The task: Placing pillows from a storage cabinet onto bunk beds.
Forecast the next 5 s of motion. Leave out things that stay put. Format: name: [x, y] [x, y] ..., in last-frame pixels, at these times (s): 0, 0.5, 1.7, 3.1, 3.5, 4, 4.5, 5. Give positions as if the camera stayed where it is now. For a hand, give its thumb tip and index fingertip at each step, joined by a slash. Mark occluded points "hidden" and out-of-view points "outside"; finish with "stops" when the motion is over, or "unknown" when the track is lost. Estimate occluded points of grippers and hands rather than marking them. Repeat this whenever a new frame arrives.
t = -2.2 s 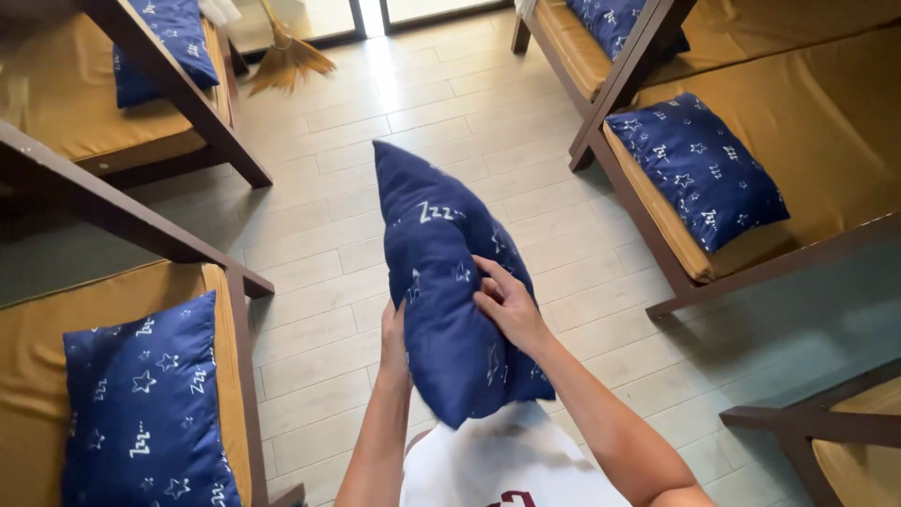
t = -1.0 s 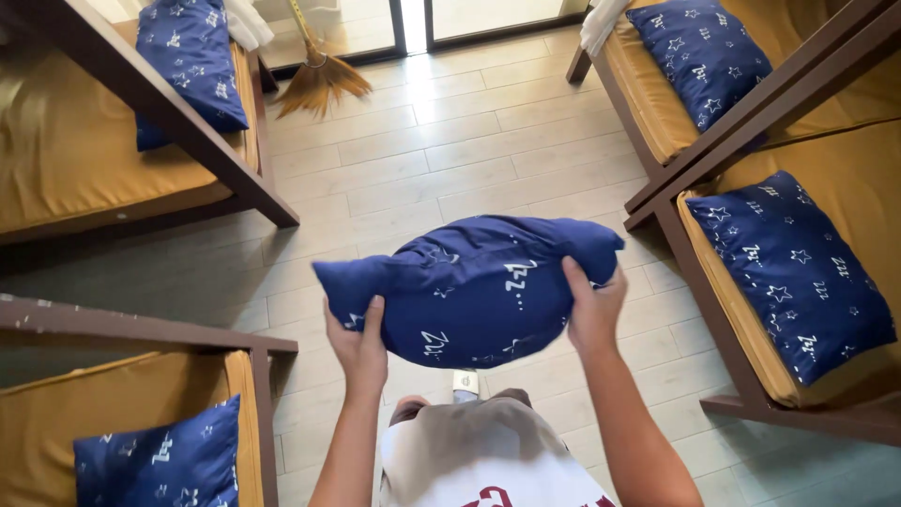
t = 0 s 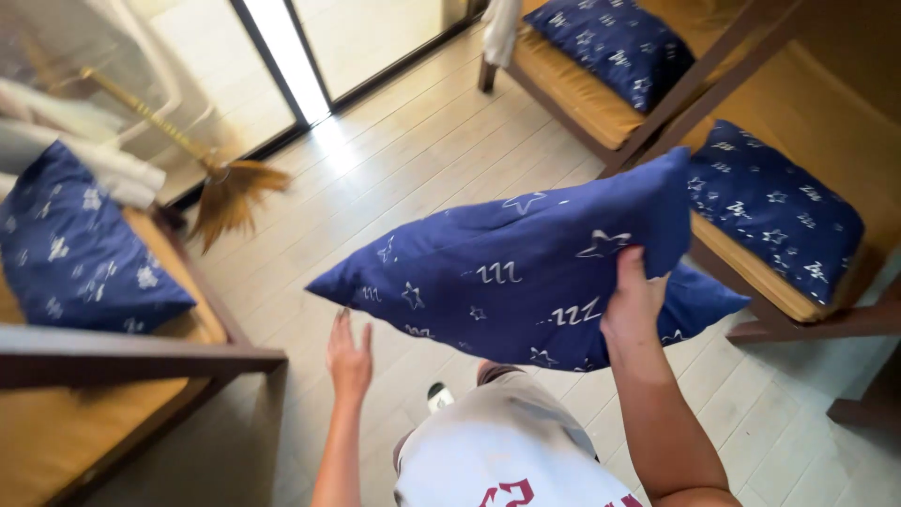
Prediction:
navy star-print pillow: [528, 275] [573, 195] outside outside outside outside outside hidden
left hand: [368, 325]/[346, 307] [402, 184]/[402, 180] outside outside outside outside outside outside
right hand: [622, 245]/[641, 214] [786, 183]/[758, 143] outside outside outside unknown

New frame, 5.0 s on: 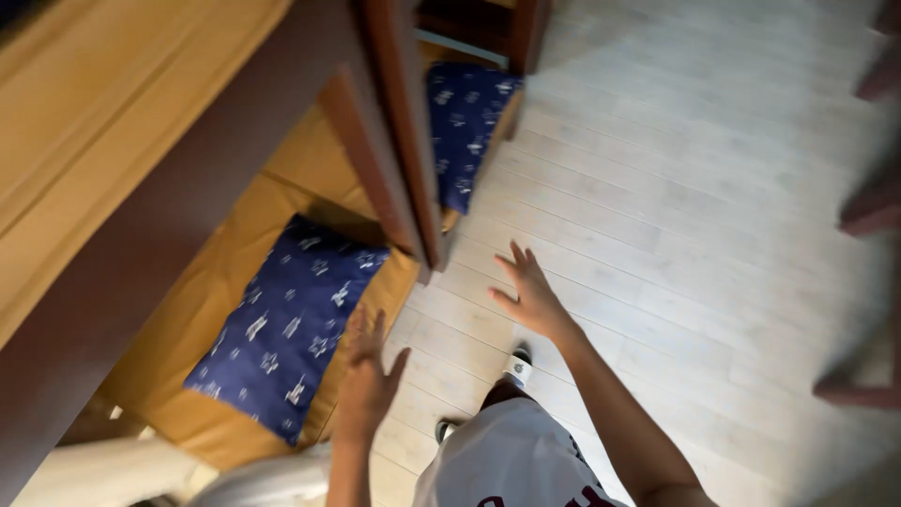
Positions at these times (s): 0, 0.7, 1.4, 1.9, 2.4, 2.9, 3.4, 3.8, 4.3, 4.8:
left hand: [404, 347]/[374, 311] [592, 241]/[584, 207] [672, 150]/[665, 127] [720, 129]/[719, 106] [720, 126]/[724, 103] [727, 97]/[732, 74] [720, 80]/[728, 54] [764, 71]/[769, 44] [784, 53]/[790, 28] [760, 64]/[761, 44]
right hand: [490, 290]/[497, 254] [641, 240]/[665, 214] [717, 152]/[737, 139] [752, 146]/[777, 135] [752, 147]/[779, 138] [764, 107]/[797, 95] [749, 102]/[780, 88] [789, 87]/[824, 70] [797, 76]/[828, 63] [783, 78]/[810, 67]

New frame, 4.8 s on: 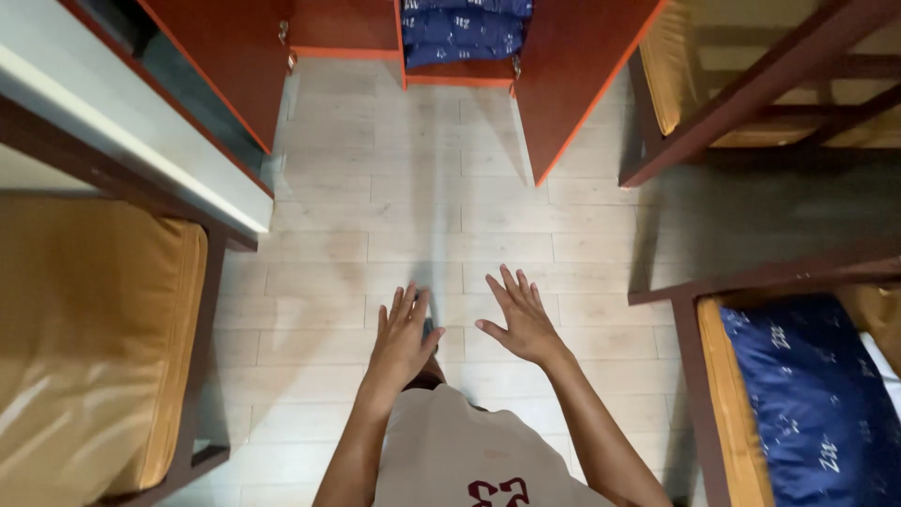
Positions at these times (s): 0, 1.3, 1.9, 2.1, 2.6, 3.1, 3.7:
navy star-print pillow: hidden [409, 9] [409, 9] [457, 4] outside [404, 156] outside
left hand: [442, 328]/[424, 289] [390, 257]/[382, 223] [417, 137]/[413, 138] [432, 100]/[421, 107] [400, 102]/[399, 109] [336, 279]/[313, 284] [150, 459]/[161, 435]
right hand: [476, 322]/[491, 275] [421, 255]/[441, 220] [424, 231]/[452, 205] [417, 243]/[443, 224] [386, 272]/[407, 264] [357, 338]/[410, 335] outside

